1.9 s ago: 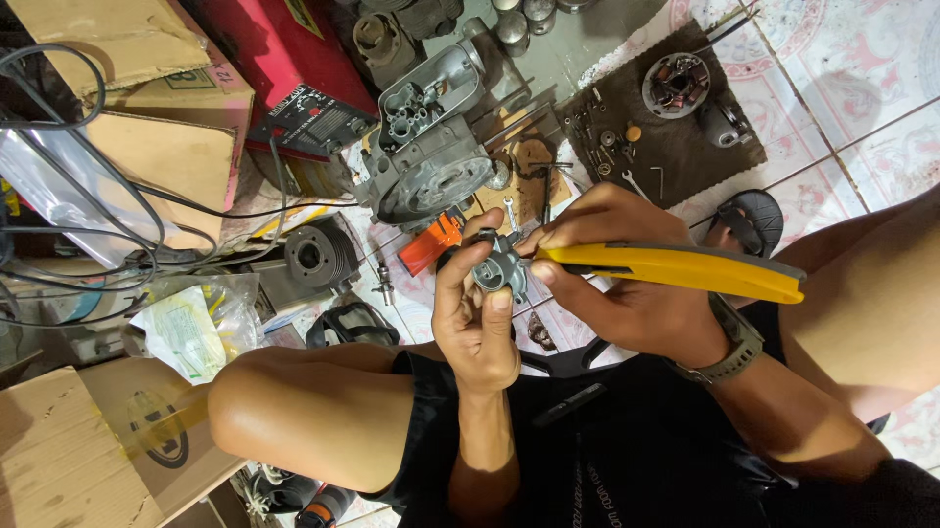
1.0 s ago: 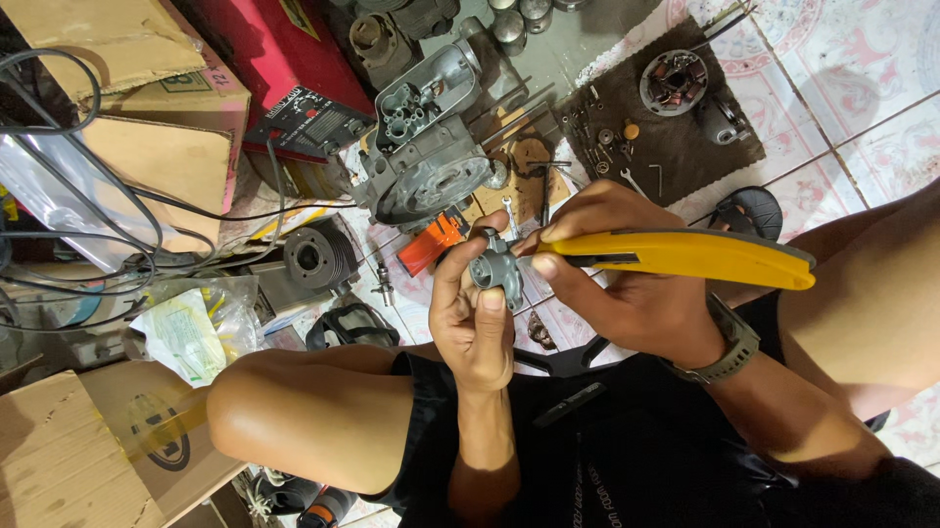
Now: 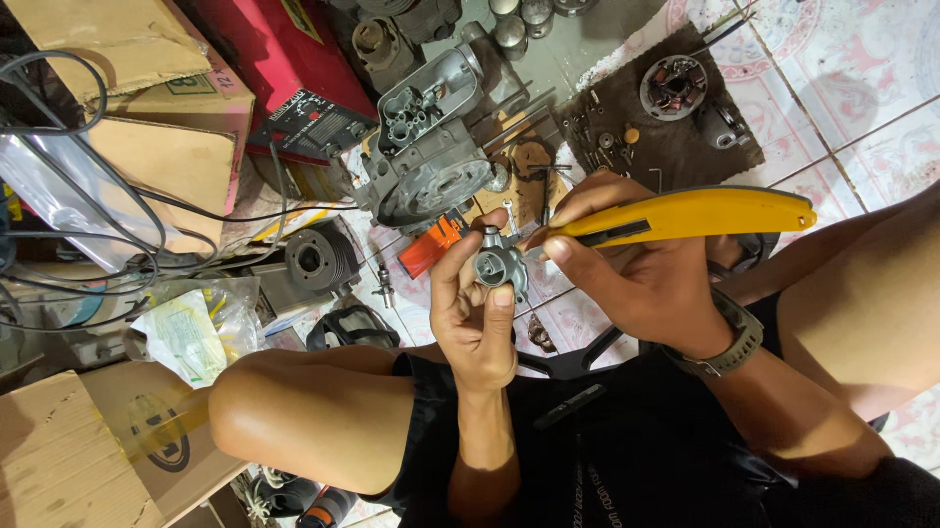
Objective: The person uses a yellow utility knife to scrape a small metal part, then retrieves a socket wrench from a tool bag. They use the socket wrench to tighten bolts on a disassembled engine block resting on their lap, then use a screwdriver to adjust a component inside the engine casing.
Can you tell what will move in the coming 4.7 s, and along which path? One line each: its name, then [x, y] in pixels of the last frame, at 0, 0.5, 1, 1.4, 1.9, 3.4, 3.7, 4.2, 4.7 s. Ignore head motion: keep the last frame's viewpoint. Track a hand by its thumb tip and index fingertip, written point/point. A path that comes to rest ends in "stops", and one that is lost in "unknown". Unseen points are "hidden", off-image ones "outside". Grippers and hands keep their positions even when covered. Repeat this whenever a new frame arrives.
yellow utility knife: [673, 216] [670, 221] [660, 210] [642, 216] [655, 207] [659, 294] [647, 320] [652, 326] [648, 331]
small metal carburetor body: [498, 264] [497, 261] [512, 254] [510, 261] [504, 261] [510, 284] stops
left hand: [507, 289]/[477, 240] [511, 286]/[476, 238] [517, 277]/[511, 248] [492, 261]/[502, 260] [477, 268]/[470, 272] [516, 310]/[487, 265] stops
right hand: [555, 245]/[558, 219] [552, 247]/[557, 220] [545, 239]/[550, 212] [535, 250]/[536, 222] [552, 235]/[555, 211] [540, 294]/[543, 259] [533, 299]/[538, 272] [531, 295]/[543, 264] [531, 307]/[538, 277]

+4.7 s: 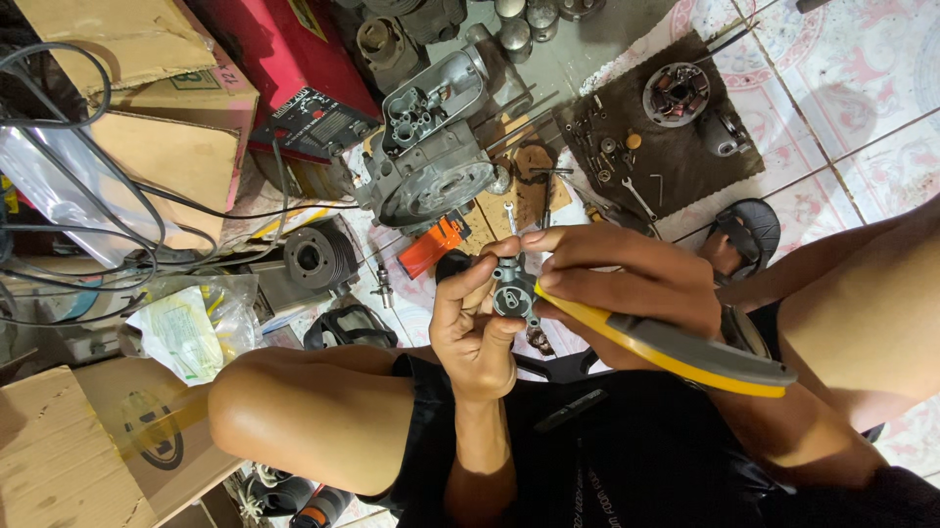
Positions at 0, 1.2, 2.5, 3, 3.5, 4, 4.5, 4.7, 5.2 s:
yellow utility knife: [656, 339] [672, 333] [682, 284] [677, 283] [669, 277] [674, 263] [675, 262] [671, 273] [673, 277]
small metal carburetor body: [511, 290] [517, 293] [524, 287] [526, 282] stops
right hand: [539, 312]/[547, 283] [543, 302]/[557, 275] [554, 273]/[562, 245] [551, 264]/[550, 254] [547, 259]/[542, 244] [548, 262]/[556, 242] [551, 260]/[554, 239] [548, 260]/[548, 251] [549, 269]/[549, 246]

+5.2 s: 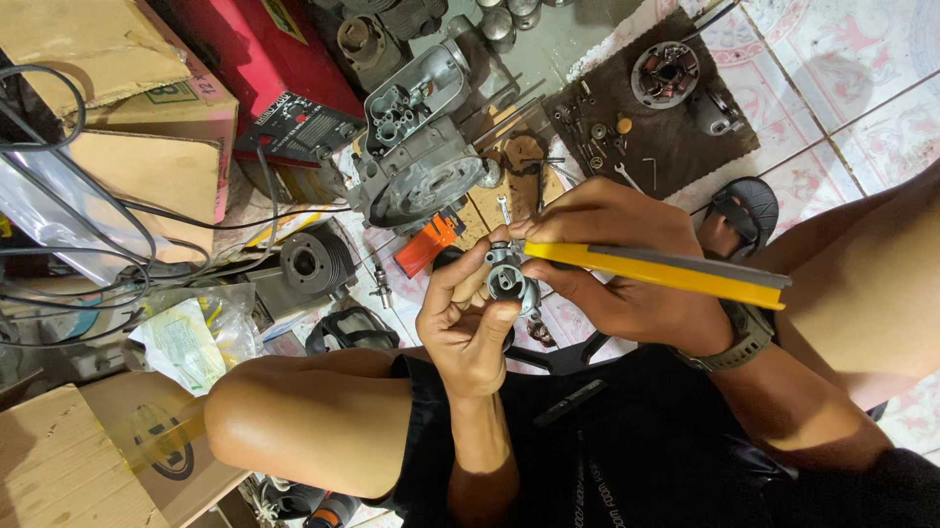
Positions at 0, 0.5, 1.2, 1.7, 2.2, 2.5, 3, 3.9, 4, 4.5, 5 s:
yellow utility knife: [651, 268] [656, 272] [655, 297] [653, 295] [658, 305] [662, 285] [651, 290] [636, 271] [635, 272] [634, 293] [635, 309]
left hand: [512, 307]/[482, 252] [512, 311]/[476, 253] [513, 312]/[481, 258] [511, 309]/[480, 258] [511, 309]/[487, 267] [520, 307]/[485, 264] [515, 305]/[469, 269] [518, 299]/[464, 246] [519, 299]/[464, 243] [530, 301]/[472, 248] [535, 296]/[493, 254]
right hand: [524, 268]/[524, 243] [537, 278]/[534, 246] [524, 293]/[530, 258] [523, 292]/[529, 257] [530, 299]/[537, 272] [536, 288]/[538, 256] [532, 296]/[531, 262] [526, 287]/[524, 256] [526, 291]/[522, 257] [522, 301]/[515, 268] [522, 309]/[522, 275]

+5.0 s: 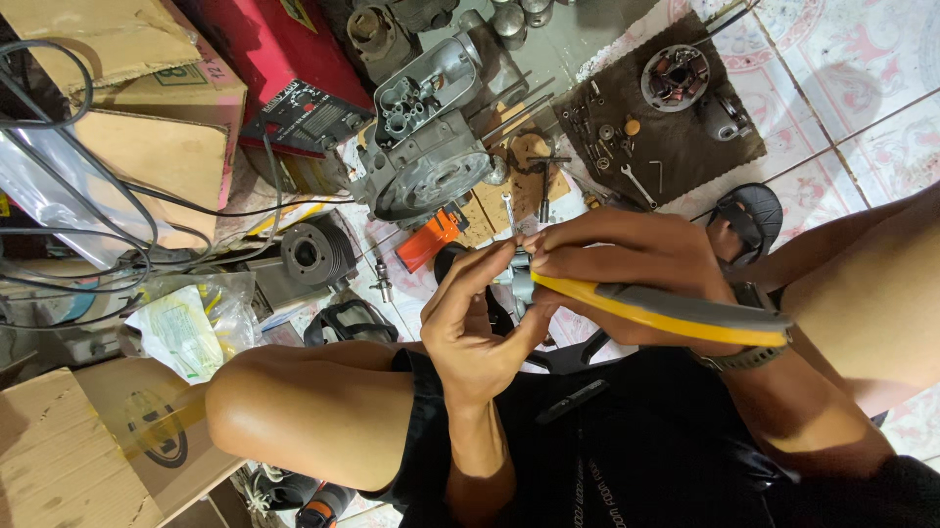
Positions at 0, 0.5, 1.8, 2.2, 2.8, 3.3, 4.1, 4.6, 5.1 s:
yellow utility knife: [656, 309] [672, 306] [658, 331] [660, 326] [659, 340] [673, 329] [700, 259] [699, 256] outside
small metal carburetor body: [521, 280] [525, 285] [524, 282] [521, 282] [524, 279] [523, 282] [521, 279] [515, 272] [542, 203]
left hand: [549, 294]/[510, 250] [549, 305]/[509, 255] [547, 299]/[514, 253] [540, 307]/[511, 255] [543, 306]/[514, 258] [539, 309]/[511, 262] [542, 303]/[502, 253] [531, 303]/[477, 282] [526, 206]/[538, 168]
right hand: [541, 306]/[542, 271] [544, 310]/[545, 271] [565, 311]/[543, 276] [541, 320]/[541, 283] [593, 327]/[546, 283] [551, 319]/[545, 290] [564, 276]/[557, 240] [564, 277]/[565, 242] [890, 101]/[890, 90]

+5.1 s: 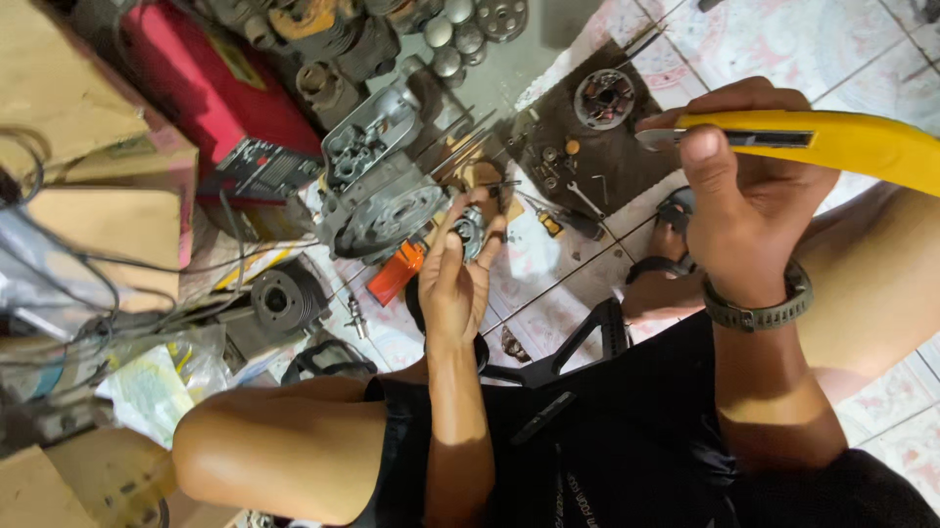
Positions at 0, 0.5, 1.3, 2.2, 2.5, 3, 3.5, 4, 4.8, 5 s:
yellow utility knife: [801, 142] [811, 86] [792, 93] [761, 74] [649, 83] [603, 138] [606, 171] [547, 227] hidden hidden
small metal carburetor body: [468, 232] [564, 176] [538, 136] [552, 126] [555, 131] [555, 131] hidden hidden hidden hidden
black tool bag: [329, 367] [329, 367] [329, 367] [329, 367] [329, 367] [329, 367] [329, 367] [329, 367] [325, 419] [327, 410]
left hand: [452, 237]/[463, 200] [585, 172]/[579, 171] [555, 143]/[536, 146] [539, 129]/[542, 125] [511, 109]/[561, 115] [426, 199]/[445, 200] [468, 266]/[471, 268] [351, 322]/[361, 316] [338, 448]/[328, 450] [341, 436]/[325, 450]
right hand: [693, 125]/[699, 113] [748, 69]/[732, 87] [738, 72]/[730, 80] [695, 59]/[692, 66] [595, 96]/[594, 96] [569, 174]/[587, 167] [602, 208]/[614, 201] [444, 184]/[443, 178] [310, 426]/[298, 437] [317, 413]/[318, 416]

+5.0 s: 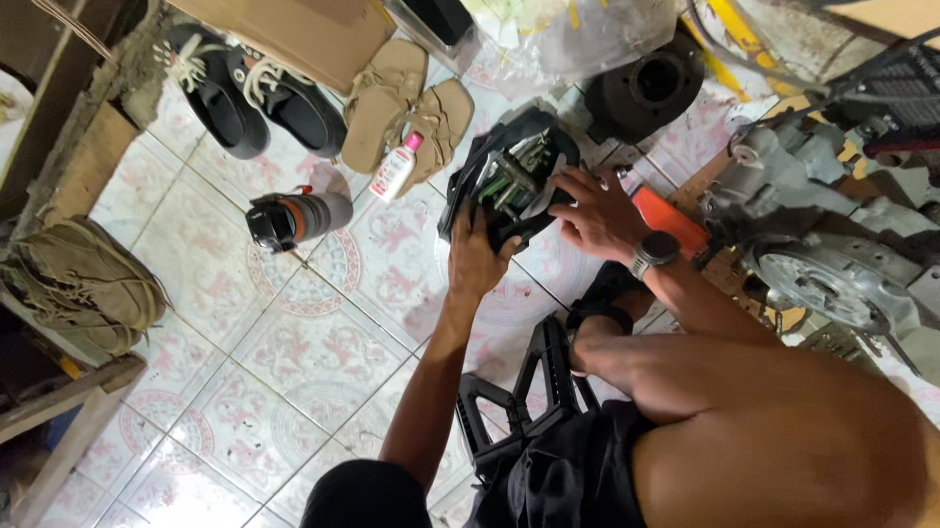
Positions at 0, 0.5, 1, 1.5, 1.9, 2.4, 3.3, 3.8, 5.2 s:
chrome socket wrench: hidden hidden hidden hidden hidden hidden [549, 159] [595, 172] [674, 190]
left hand: [518, 238]/[481, 207] [524, 244]/[489, 224] [497, 246]/[480, 232] [492, 221]/[474, 193] [503, 204]/[502, 182] [492, 210]/[502, 198] [506, 180]/[508, 182] [524, 144]/[533, 142] [577, 238]/[573, 208]
right hand: [562, 215]/[551, 209] [569, 225]/[558, 218] [563, 228]/[547, 215] [562, 225]/[542, 211] [563, 224]/[544, 210] [564, 221]/[545, 201] [535, 233]/[534, 194] [583, 184]/[572, 182] [680, 214]/[653, 238]

